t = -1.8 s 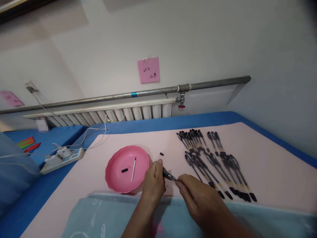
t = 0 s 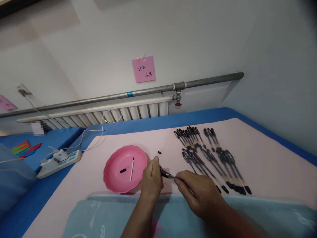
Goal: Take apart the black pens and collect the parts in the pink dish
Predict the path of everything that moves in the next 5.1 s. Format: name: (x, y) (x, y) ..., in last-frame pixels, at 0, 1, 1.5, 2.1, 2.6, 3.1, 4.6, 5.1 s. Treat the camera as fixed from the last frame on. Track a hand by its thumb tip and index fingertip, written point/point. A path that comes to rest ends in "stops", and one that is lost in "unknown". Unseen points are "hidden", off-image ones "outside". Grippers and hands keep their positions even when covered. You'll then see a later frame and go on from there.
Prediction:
black pen: (165, 174) (164, 174) (163, 171) (162, 175) (162, 175) (162, 176) (146, 169) (154, 174)
black metal-tipped pry tool: (176, 178) (184, 183) (183, 180) (173, 182) (182, 186) (183, 186) (181, 184) (181, 188)
left hand: (157, 156)/(159, 172) (157, 155)/(159, 171) (157, 156)/(161, 166) (155, 155)/(160, 170) (155, 153)/(159, 168) (155, 154)/(159, 169) (146, 151)/(148, 163) (148, 153)/(153, 166)

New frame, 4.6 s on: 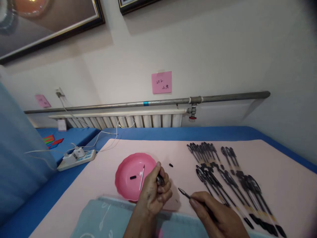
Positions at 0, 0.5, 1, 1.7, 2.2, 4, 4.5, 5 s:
black pen: (160, 180) (168, 187) (173, 190) (175, 186) stops
black metal-tipped pry tool: (197, 204) (197, 208) (198, 212) (196, 206) (196, 207) hidden (197, 205) (196, 205)
left hand: (161, 162)/(162, 174) (163, 164)/(167, 178) (167, 168)/(171, 184) (163, 167)/(172, 181) (165, 167)/(172, 186) (163, 165)/(169, 183) (165, 166)/(171, 182) unknown

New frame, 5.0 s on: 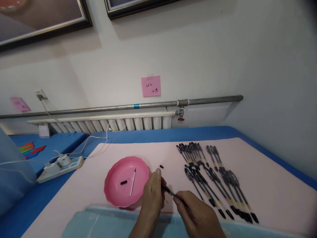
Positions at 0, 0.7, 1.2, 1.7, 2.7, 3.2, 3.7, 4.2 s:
black pen: (163, 189) (166, 191) (165, 191) (163, 191) (155, 184) (171, 205) (187, 233) (176, 221)
black metal-tipped pry tool: (183, 203) (184, 204) (183, 205) (184, 205) hidden hidden outside outside
right hand: (178, 199)/(175, 204) (174, 199)/(176, 210) stops

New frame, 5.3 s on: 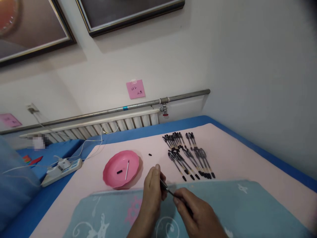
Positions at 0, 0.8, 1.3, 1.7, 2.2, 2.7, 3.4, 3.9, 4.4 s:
black pen: (163, 184) (167, 187) (170, 187) (160, 182) (163, 183) (165, 185) (167, 187) (169, 190) (172, 190)
left hand: (156, 164)/(163, 179) (159, 163)/(166, 180) (162, 164)/(169, 181) (153, 160)/(158, 174) (155, 162)/(162, 177) (156, 166)/(163, 180) (159, 166)/(165, 180) (162, 165)/(166, 181) (166, 165)/(169, 181)

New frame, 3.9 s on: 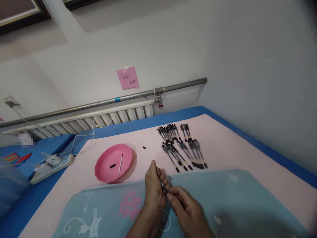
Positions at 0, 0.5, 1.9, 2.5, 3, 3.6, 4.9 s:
black metal-tipped pry tool: (173, 196) (176, 197) (175, 196) (177, 188) (177, 185) (177, 185) (174, 195)
right hand: (168, 192)/(168, 199) (173, 195)/(171, 201) (169, 193)/(169, 201) (172, 192)/(174, 191) (168, 188)/(170, 188) (172, 188)/(170, 188) (173, 196)/(167, 198)

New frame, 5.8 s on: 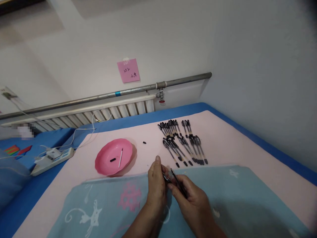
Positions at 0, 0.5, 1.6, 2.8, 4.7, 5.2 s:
black pen: (166, 178) (168, 179) (168, 179) (154, 167) (148, 170) (148, 166)
black metal-tipped pry tool: (178, 183) (180, 182) (182, 181) (192, 179) (196, 199) (180, 173)
black pen cap: (168, 181) (170, 181) (170, 182) (177, 181) (190, 198) (176, 172)
left hand: (158, 156)/(165, 171) (158, 156)/(164, 170) (159, 158)/(166, 171) (152, 151)/(157, 164) (145, 156)/(148, 161) (147, 155)/(147, 156)
right hand: (170, 184)/(170, 182) (172, 184)/(173, 184) (173, 183)/(174, 184) (181, 183)/(183, 183) (188, 200)/(184, 195) (177, 174)/(174, 172)

